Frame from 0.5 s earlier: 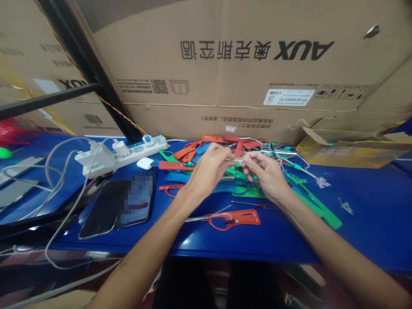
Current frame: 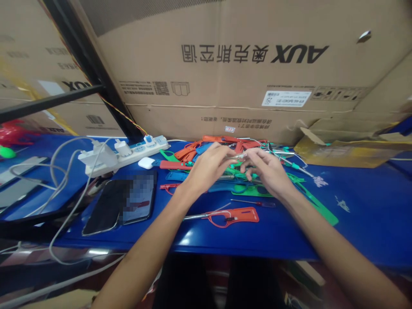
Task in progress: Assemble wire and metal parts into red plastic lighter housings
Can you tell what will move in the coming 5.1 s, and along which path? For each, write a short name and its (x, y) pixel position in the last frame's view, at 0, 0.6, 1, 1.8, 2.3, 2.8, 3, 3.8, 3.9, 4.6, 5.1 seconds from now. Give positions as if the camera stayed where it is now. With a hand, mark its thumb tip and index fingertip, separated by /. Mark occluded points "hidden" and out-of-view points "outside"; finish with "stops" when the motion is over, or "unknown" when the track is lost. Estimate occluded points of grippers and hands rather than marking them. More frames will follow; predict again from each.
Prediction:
clear lighter fuel canister: (238, 157) (240, 158) (243, 159) (241, 217) (253, 205) (259, 205) (260, 208) hidden hidden hidden hidden
orange-red lighter housing half: (177, 166) (177, 166) (177, 166) (177, 166) (177, 166) (181, 167) (182, 167) (188, 169) (188, 169) (188, 173) (195, 173)
small white plastic clip: (243, 156) hidden hidden (234, 216) (245, 202) hidden hidden hidden hidden hidden hidden
left hand: (235, 161)/(236, 158) (240, 164)/(242, 162) (243, 164)/(245, 163) (227, 220)/(234, 215) (214, 208)/(218, 203) (192, 164)/(195, 164) (188, 162)/(191, 165) (184, 158)/(182, 165) (185, 160)/(182, 167) (190, 168)/(193, 163) (196, 160)/(198, 162)
right hand: (250, 152)/(244, 158) (243, 161)/(240, 157) (242, 162)/(240, 159) (241, 222)/(235, 218) (248, 209)/(247, 204) (250, 206)/(249, 203) (252, 205)/(252, 204) (259, 200)/(261, 194) (258, 200)/(260, 194) (254, 203)/(254, 197) (254, 204)/(255, 198)

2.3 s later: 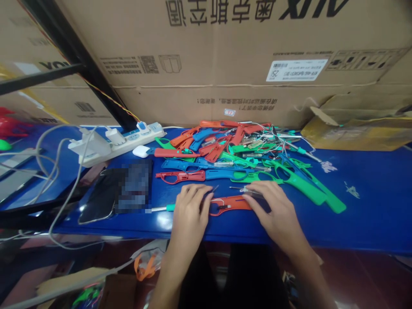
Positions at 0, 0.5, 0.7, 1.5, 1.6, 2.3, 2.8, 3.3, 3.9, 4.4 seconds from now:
orange-red lighter housing half: (175, 154) (177, 154) (178, 155) (183, 156) (183, 156) (183, 160) (190, 160) (187, 163) stops
left hand: (211, 196)/(216, 191) (188, 151)/(191, 152) (184, 150)/(188, 153) (179, 145)/(178, 153) (181, 147)/(178, 155) (187, 156)/(189, 151) (192, 147)/(194, 149) (190, 141)/(195, 142) (197, 155)/(199, 151) (204, 152)/(203, 151)
right hand: (246, 197)/(245, 191) (249, 193)/(248, 191) (251, 193)/(251, 191) (259, 187)/(261, 181) (258, 187)/(261, 181) (253, 190)/(254, 184) (254, 191)/(254, 185) (251, 193)/(250, 187) (247, 198)/(242, 190) (247, 199)/(242, 195)

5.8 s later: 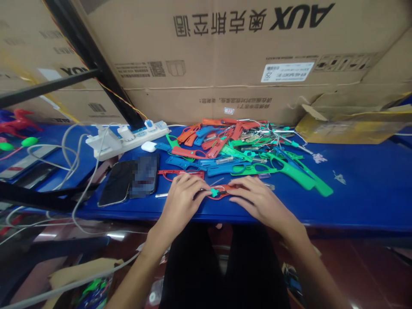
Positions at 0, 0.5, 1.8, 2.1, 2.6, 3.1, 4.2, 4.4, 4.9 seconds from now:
small green trigger: (214, 193) (218, 193) (218, 192) (216, 189) (216, 190) (218, 191) (223, 190) stops
left hand: (211, 192)/(209, 193) (215, 192)/(209, 192) (212, 194)/(215, 190) (211, 196)/(210, 180) (207, 201)/(210, 191) (213, 193)/(210, 191) (221, 192)/(221, 189) (221, 192)/(224, 189) (221, 185)/(220, 187)
right hand: (233, 199)/(225, 193) (237, 195)/(225, 194) (239, 195)/(217, 191) (235, 197)/(217, 192) (233, 197)/(217, 191) (232, 197)/(218, 191) (238, 193)/(229, 188) stops

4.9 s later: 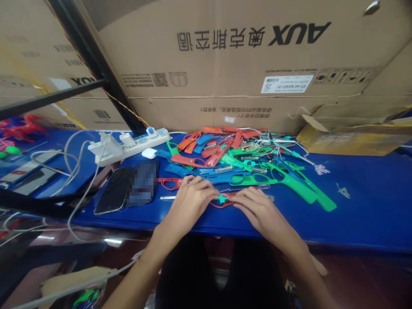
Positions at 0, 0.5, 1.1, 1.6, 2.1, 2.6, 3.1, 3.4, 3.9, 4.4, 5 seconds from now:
red lighter housing with metal nozzle: (229, 197) (229, 197) (228, 197) (219, 201) (221, 202) (223, 198) (224, 200) stops
clear lighter fuel canister: (269, 198) (269, 198) (269, 198) (269, 198) (266, 199) (263, 199) (240, 197) (233, 199) (230, 197) (233, 199) (234, 198)
small green trigger: (222, 199) (223, 198) (222, 199) (210, 202) (212, 204) hidden hidden hidden (212, 203) stops
small white plastic clip: hidden hidden hidden hidden hidden (253, 194) (230, 193) (224, 196) stops
left hand: (219, 196)/(218, 198) (218, 196)/(221, 197) (218, 198)/(223, 197) (207, 194)/(207, 192) (214, 198)/(212, 193) (215, 194)/(215, 191) (228, 200)/(230, 194) (219, 197)/(225, 196) (213, 190)/(216, 187) (216, 194)/(221, 192) (217, 196)/(221, 194)
right hand: (236, 205)/(228, 201) (236, 204)/(225, 200) (239, 204)/(222, 200) (228, 210)/(212, 204) (239, 206)/(236, 194) (259, 200)/(257, 197) (240, 201)/(239, 198) (231, 202)/(227, 197) stops

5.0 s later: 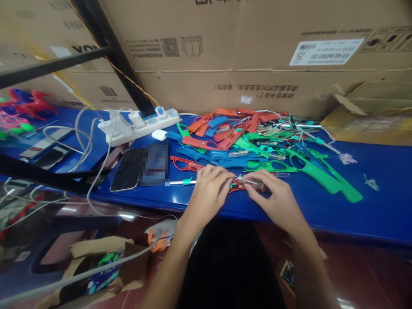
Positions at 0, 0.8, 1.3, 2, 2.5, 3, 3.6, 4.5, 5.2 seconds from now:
clear lighter fuel canister: (252, 183) (251, 183) (249, 182) (246, 184) stops
left hand: (232, 179)/(236, 178) (233, 179)/(237, 181) (233, 180)/(237, 183) (234, 183)/(237, 186) (228, 196)/(226, 178) (229, 199)/(226, 185) (227, 196)/(228, 185) (227, 197)/(227, 185) (228, 199)/(222, 171)
right hand: (247, 184)/(243, 180) (247, 185)/(240, 180) (248, 184)/(239, 179) (247, 184)/(238, 182) (247, 185)/(237, 178) (249, 187)/(239, 184) (251, 186)/(239, 184) (245, 196)/(235, 185) (245, 194)/(235, 185)

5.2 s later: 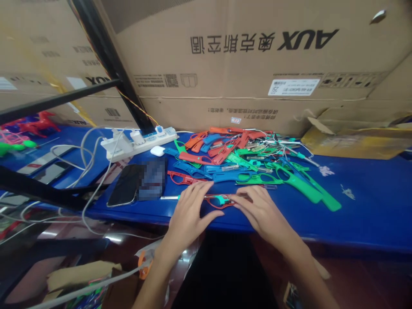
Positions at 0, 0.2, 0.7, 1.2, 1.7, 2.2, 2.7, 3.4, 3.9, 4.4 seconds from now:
red lighter cover half: (225, 131) (225, 131) (225, 131) (225, 131) (224, 130) (214, 122) (273, 138) (226, 121) (242, 174) (229, 195)
left hand: (221, 211)/(215, 184) (213, 200)/(210, 183) (217, 205)/(217, 196) (219, 207)/(219, 194) (220, 208)/(217, 188) (212, 203)/(211, 186) (199, 168)/(198, 159) (214, 132)/(215, 134) (214, 154)/(220, 153) (208, 197)/(212, 192)
right hand: (237, 205)/(228, 197) (236, 206)/(231, 195) (257, 188)/(256, 178) (290, 178)/(291, 173) (237, 133)/(233, 130) (208, 125)/(210, 118) (260, 136)/(261, 130) (243, 145)/(243, 133) (249, 182)/(244, 169) (235, 200)/(232, 190)

